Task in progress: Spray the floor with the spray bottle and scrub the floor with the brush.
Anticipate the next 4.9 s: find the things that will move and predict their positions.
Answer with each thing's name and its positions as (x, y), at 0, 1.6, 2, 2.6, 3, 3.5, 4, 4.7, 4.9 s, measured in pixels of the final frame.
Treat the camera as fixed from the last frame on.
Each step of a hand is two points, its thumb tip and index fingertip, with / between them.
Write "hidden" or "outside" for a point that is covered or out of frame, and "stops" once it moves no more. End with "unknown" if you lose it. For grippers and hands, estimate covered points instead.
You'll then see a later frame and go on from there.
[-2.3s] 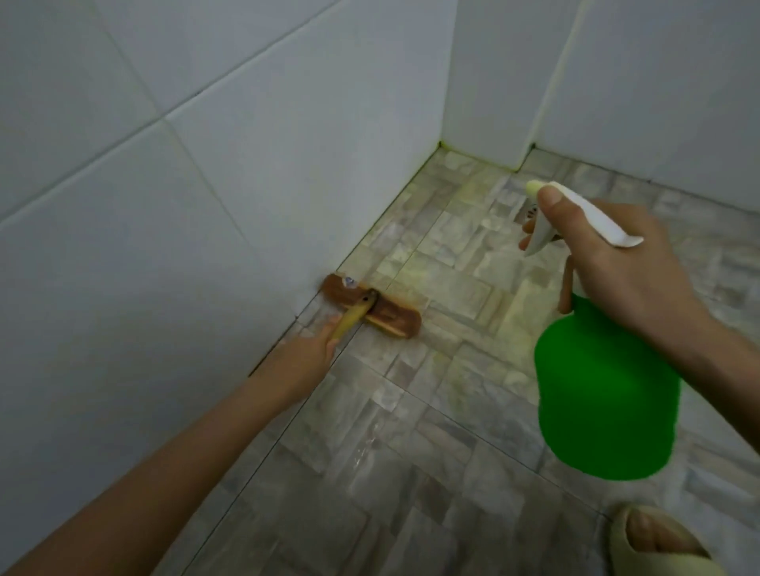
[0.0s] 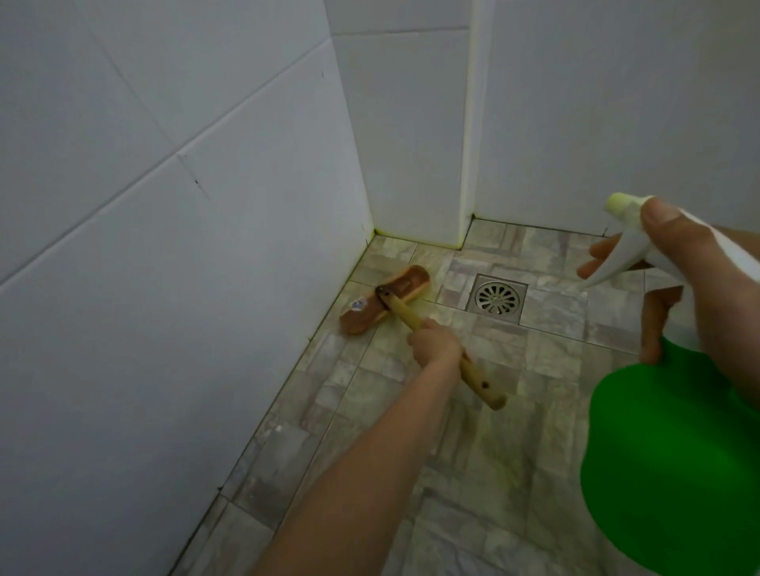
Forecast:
wooden scrub brush with handle: hidden (354, 331) (435, 328) (469, 298) (448, 360) outside (387, 458) (468, 465) (440, 403)
green spray bottle: hidden (724, 509) (708, 494) outside outside outside outside outside outside

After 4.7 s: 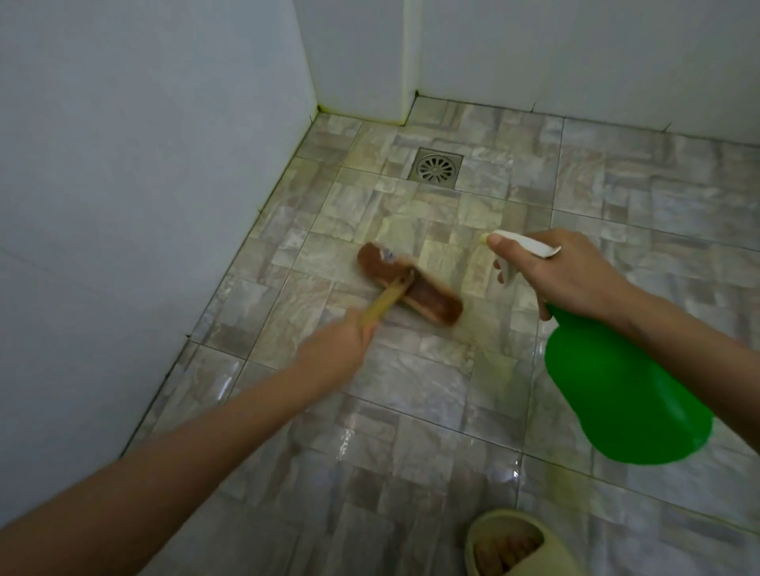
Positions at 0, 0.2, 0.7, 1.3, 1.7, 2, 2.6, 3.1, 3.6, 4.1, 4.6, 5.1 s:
wooden scrub brush with handle: (406, 284) (383, 242) (412, 241) (432, 263) (406, 261) (393, 296) (343, 214) (384, 381) (334, 387) (345, 328) (472, 324) (511, 445)
green spray bottle: (617, 374) (637, 376) (655, 369) (668, 362) (667, 361) (656, 361) (637, 357) (644, 372) (633, 375) (620, 375) outside outside
left hand: (373, 318)/(355, 327) (363, 280)/(354, 296) (397, 285)/(386, 297) (409, 309)/(395, 320) (390, 303)/(375, 317) (373, 342)/(361, 357) (326, 248)/(315, 268) (349, 443)/(337, 447) (314, 459)/(307, 476) (331, 385)/(319, 391) (451, 378)/(431, 383) (463, 504)/(448, 501)
right hand: (492, 232)/(506, 281) (522, 214)/(523, 265) (551, 201)/(544, 256) (566, 191)/(562, 253) (567, 188)/(556, 249) (559, 192)/(547, 250) (526, 188)/(522, 247) (550, 198)/(536, 252) (529, 195)/(522, 250) (549, 193)/(535, 246) outside outside

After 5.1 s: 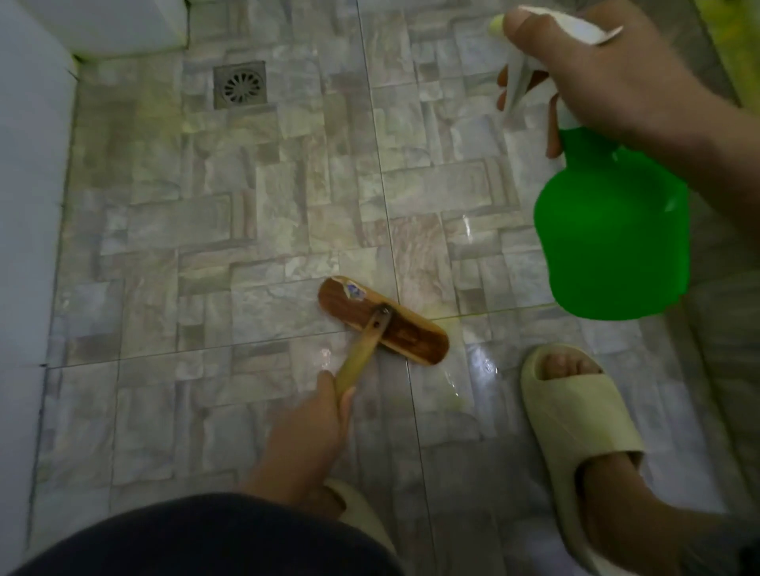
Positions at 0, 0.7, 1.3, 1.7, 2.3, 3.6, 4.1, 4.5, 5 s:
wooden scrub brush with handle: (380, 322) (279, 261) (410, 402) (396, 372) (452, 350) (532, 299) (586, 277) (593, 178) (566, 174)
green spray bottle: (609, 216) (705, 326) (671, 306) (665, 303) (634, 297) outside outside outside outside
left hand: (352, 387)/(343, 391) (262, 323)/(248, 342) (353, 453)/(340, 437) (353, 427)/(327, 409) (408, 397)/(388, 384) (496, 334)/(456, 318) (544, 320)/(515, 309) (566, 226)/(537, 236) (549, 229)/(528, 240)
right hand: (511, 19)/(511, 74) (525, 343)/(551, 337) (522, 237)/(534, 257) (503, 229)/(518, 256) (472, 218)/(494, 245) (681, 30)/(647, 107) (756, 27)/(733, 107) outside/(729, 116) (729, 42)/(724, 120)

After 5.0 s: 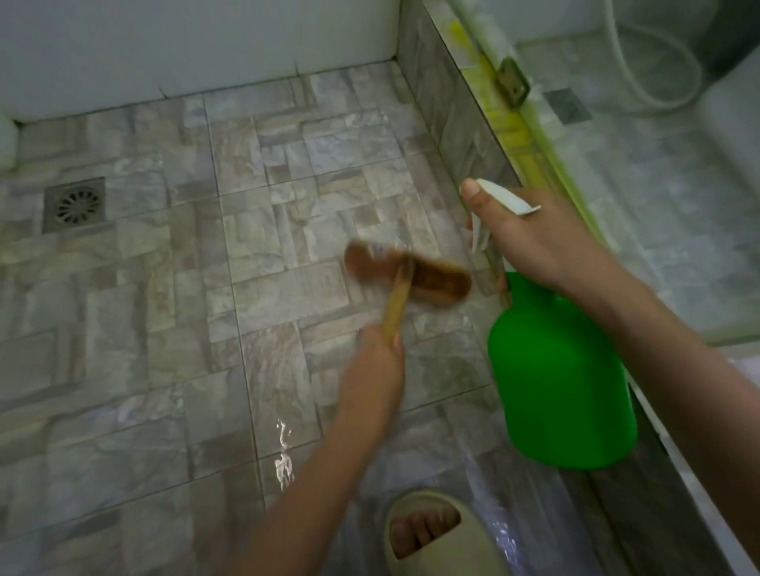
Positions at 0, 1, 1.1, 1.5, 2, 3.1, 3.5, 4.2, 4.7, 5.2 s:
wooden scrub brush with handle: (406, 273) (241, 305) (195, 258) (172, 284) (216, 239) (280, 146) (375, 105) (275, 193) (172, 233) (105, 253)
green spray bottle: (558, 362) (467, 345) (464, 347) (423, 338) (430, 323) (464, 276) (470, 259) (411, 241) (249, 182) (99, 222)
left hand: (397, 332)/(384, 341) (250, 355)/(251, 378) (206, 296)/(211, 321) (184, 328)/(190, 353) (223, 283)/(227, 305) (288, 185)/(285, 206) (370, 139)/(360, 159) (248, 233)/(235, 249) (155, 282)/(151, 300) (94, 304)/(96, 325)
right hand: (468, 180)/(492, 243) (341, 198)/(371, 240) (337, 200)/(368, 243) (292, 203)/(327, 243) (323, 182)/(343, 228) (403, 116)/(413, 175) (426, 112)/(425, 170) (339, 91)/(357, 152) (109, 3)/(177, 82) outside/(31, 138)

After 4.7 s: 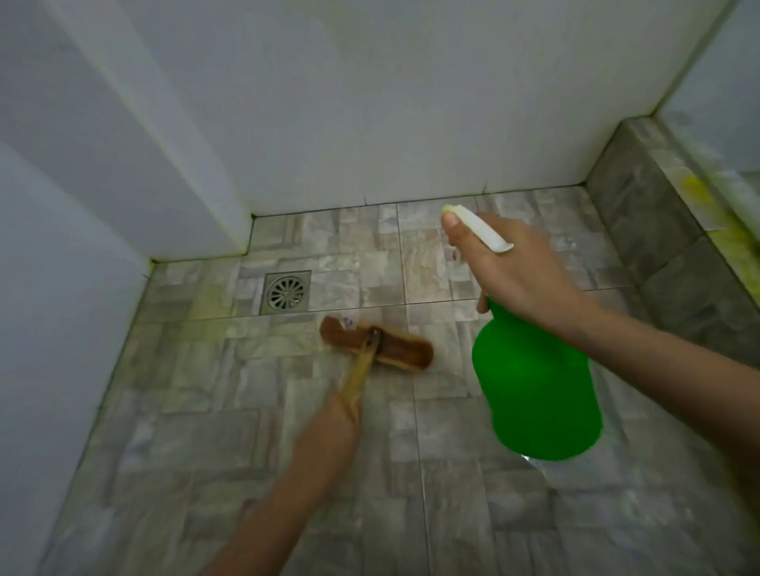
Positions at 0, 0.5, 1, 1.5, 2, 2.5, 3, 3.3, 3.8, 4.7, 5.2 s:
wooden scrub brush with handle: (374, 343) (316, 354) (278, 378) (178, 411) (127, 415) (152, 334) (158, 318) (195, 355) (204, 326) (170, 276) (219, 281)
green spray bottle: (533, 368) (393, 387) (365, 527) (320, 535) (294, 552) (280, 552) (276, 512) (275, 495) (280, 496) (309, 435) (316, 452)
left hand: (355, 391)/(345, 405) (302, 402)/(297, 420) (262, 431)/(257, 449) (169, 469)/(169, 490) (119, 472)/(125, 493) (137, 370)/(144, 392) (139, 357)/(143, 376) (174, 409)/(170, 430) (185, 367)/(183, 389) (179, 309)/(184, 323) (207, 314)/(210, 330)
right hand: (449, 207)/(461, 252) (330, 272)/(343, 296) (304, 390)/(310, 399) (249, 404)/(262, 414) (236, 416)/(239, 428) (215, 423)/(223, 435) (218, 393)/(226, 407) (224, 388)/(230, 409) (226, 388)/(230, 403) (255, 327)/(262, 348) (256, 344)/(271, 366)

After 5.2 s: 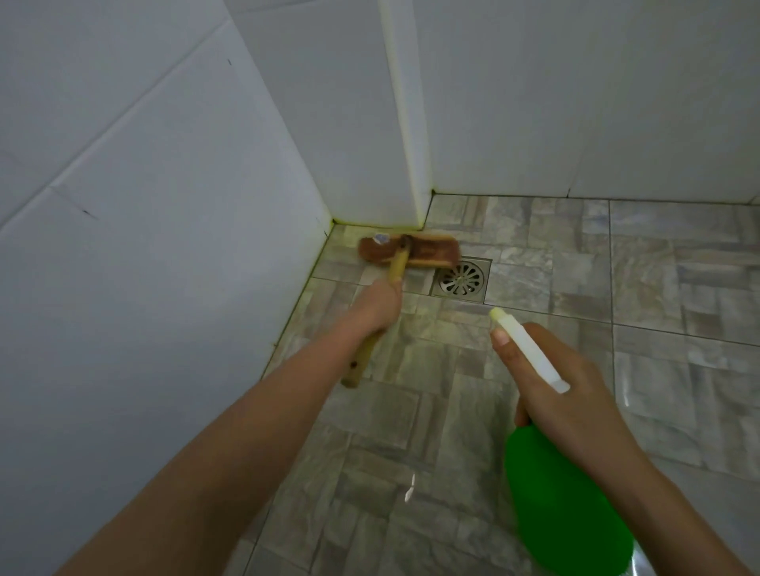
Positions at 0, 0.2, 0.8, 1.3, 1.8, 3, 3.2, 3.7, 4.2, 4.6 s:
wooden scrub brush with handle: (406, 251) (361, 238) (396, 260) (351, 282) (359, 389) (422, 328) (427, 381) (407, 362) outside outside
green spray bottle: (565, 485) (578, 490) (576, 509) (579, 520) (580, 562) (672, 573) (689, 567) outside outside outside
left hand: (391, 282)/(385, 298) (358, 279)/(351, 275) (374, 286)/(369, 310) (340, 319)/(336, 329) (337, 451)/(333, 472) (410, 372)/(397, 387) (407, 434)/(395, 455) (379, 402)/(367, 427) outside outside
right hand: (500, 331)/(499, 360) (513, 331)/(504, 351) (511, 341)/(505, 363) (515, 340)/(505, 365) (508, 362)/(501, 389) (590, 345)/(567, 369) (587, 343)/(571, 375) (568, 375)/(562, 401) (446, 401)/(445, 408) (467, 393)/(461, 392)

